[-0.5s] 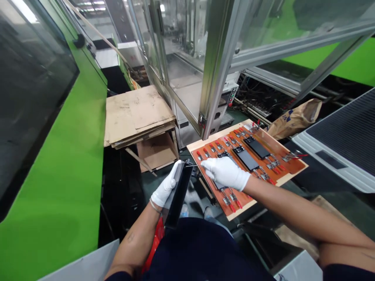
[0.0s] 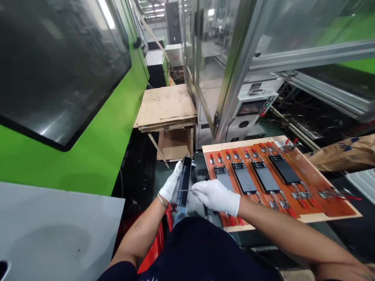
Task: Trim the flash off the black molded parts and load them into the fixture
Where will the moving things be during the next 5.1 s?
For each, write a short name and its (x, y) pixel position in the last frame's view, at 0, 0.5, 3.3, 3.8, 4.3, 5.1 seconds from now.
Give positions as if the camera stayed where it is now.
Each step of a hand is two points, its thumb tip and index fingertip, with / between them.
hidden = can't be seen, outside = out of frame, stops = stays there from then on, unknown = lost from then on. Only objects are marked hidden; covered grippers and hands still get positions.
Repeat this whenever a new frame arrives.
black molded plastic housing: (179, 184) (181, 190) hidden (178, 148) (171, 160) (186, 170)
thin metal deburring tool: (186, 190) (183, 175) (187, 168) (194, 166) (198, 160) (189, 152)
right hand: (196, 192)/(193, 194) (189, 180)/(189, 185) (198, 172)/(203, 176) (200, 172)/(203, 177) (201, 168)/(198, 169) (192, 159)/(191, 163)

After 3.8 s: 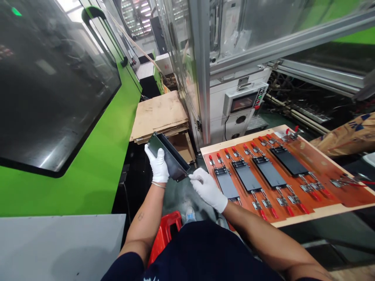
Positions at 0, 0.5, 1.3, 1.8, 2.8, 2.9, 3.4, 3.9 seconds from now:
black molded plastic housing: (170, 157) (165, 170) (180, 178) (179, 174) (181, 174) (180, 176) (180, 173) (171, 163)
thin metal deburring tool: (186, 173) (189, 167) (181, 159) (178, 158) (183, 154) (186, 158) (176, 157) (180, 162)
left hand: (161, 147)/(145, 144) (149, 160)/(173, 153) (178, 169)/(182, 169) (178, 166)/(180, 165) (173, 165)/(179, 163) (173, 165)/(180, 163) (174, 164)/(181, 168) (173, 158)/(162, 147)
right hand: (192, 178)/(196, 183) (193, 174)/(190, 176) (185, 166)/(184, 170) (181, 167)/(178, 173) (187, 162)/(185, 164) (188, 159)/(185, 163) (181, 162)/(180, 165) (185, 168)/(182, 173)

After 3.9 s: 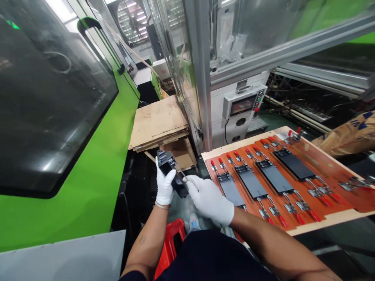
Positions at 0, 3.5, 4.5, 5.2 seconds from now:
black molded plastic housing: (172, 174) (180, 198) (178, 200) (179, 193)
thin metal deburring tool: (182, 173) (185, 153) (186, 171) (181, 156)
right hand: (188, 180)/(184, 185) (181, 166)/(191, 171) (190, 181)/(187, 187) (178, 166)/(185, 171)

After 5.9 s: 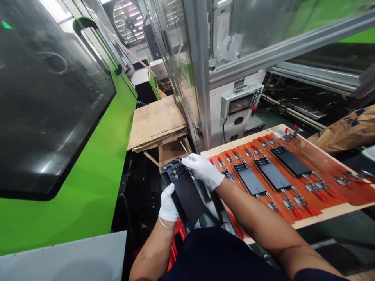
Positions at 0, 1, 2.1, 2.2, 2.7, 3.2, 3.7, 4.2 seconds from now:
black molded plastic housing: (183, 194) (182, 188) (155, 161) (155, 160) (157, 158) (158, 157) (156, 156) (158, 154)
thin metal deburring tool: (185, 150) (178, 163) (184, 170) (183, 171) (182, 174) (185, 171) (186, 169) (181, 176)
left hand: (175, 185)/(180, 181) (175, 177)/(179, 176) (129, 161)/(147, 142) (131, 159)/(148, 141) (131, 157)/(151, 139) (129, 156)/(153, 137) (134, 152)/(149, 135) (133, 150)/(152, 132)
right hand: (179, 159)/(188, 165) (182, 174)/(183, 180) (192, 177)/(187, 182) (191, 180)/(185, 183) (193, 181)/(188, 182) (194, 177)/(192, 182) (191, 173)/(189, 183) (194, 186)/(186, 186)

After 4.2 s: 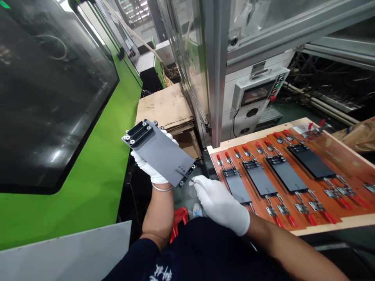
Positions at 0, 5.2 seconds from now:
thin metal deburring tool: (185, 176) (178, 190)

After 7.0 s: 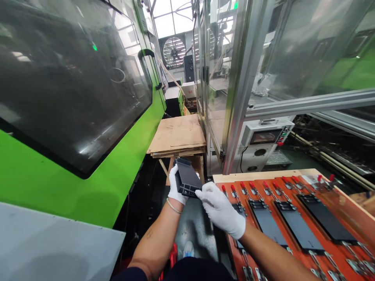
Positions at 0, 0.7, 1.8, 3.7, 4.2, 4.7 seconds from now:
black molded plastic housing: (187, 178) (167, 166) (156, 165) (157, 144) (166, 157) (176, 173)
thin metal deburring tool: (192, 192) (205, 191) (195, 195) hidden (199, 175) (203, 184)
left hand: (179, 164)/(188, 169) (149, 155)/(165, 144) (140, 166)/(155, 143) (149, 135)/(160, 131) unknown
right hand: (201, 195)/(198, 202) (221, 204)/(211, 200) (206, 205)/(205, 218) unknown

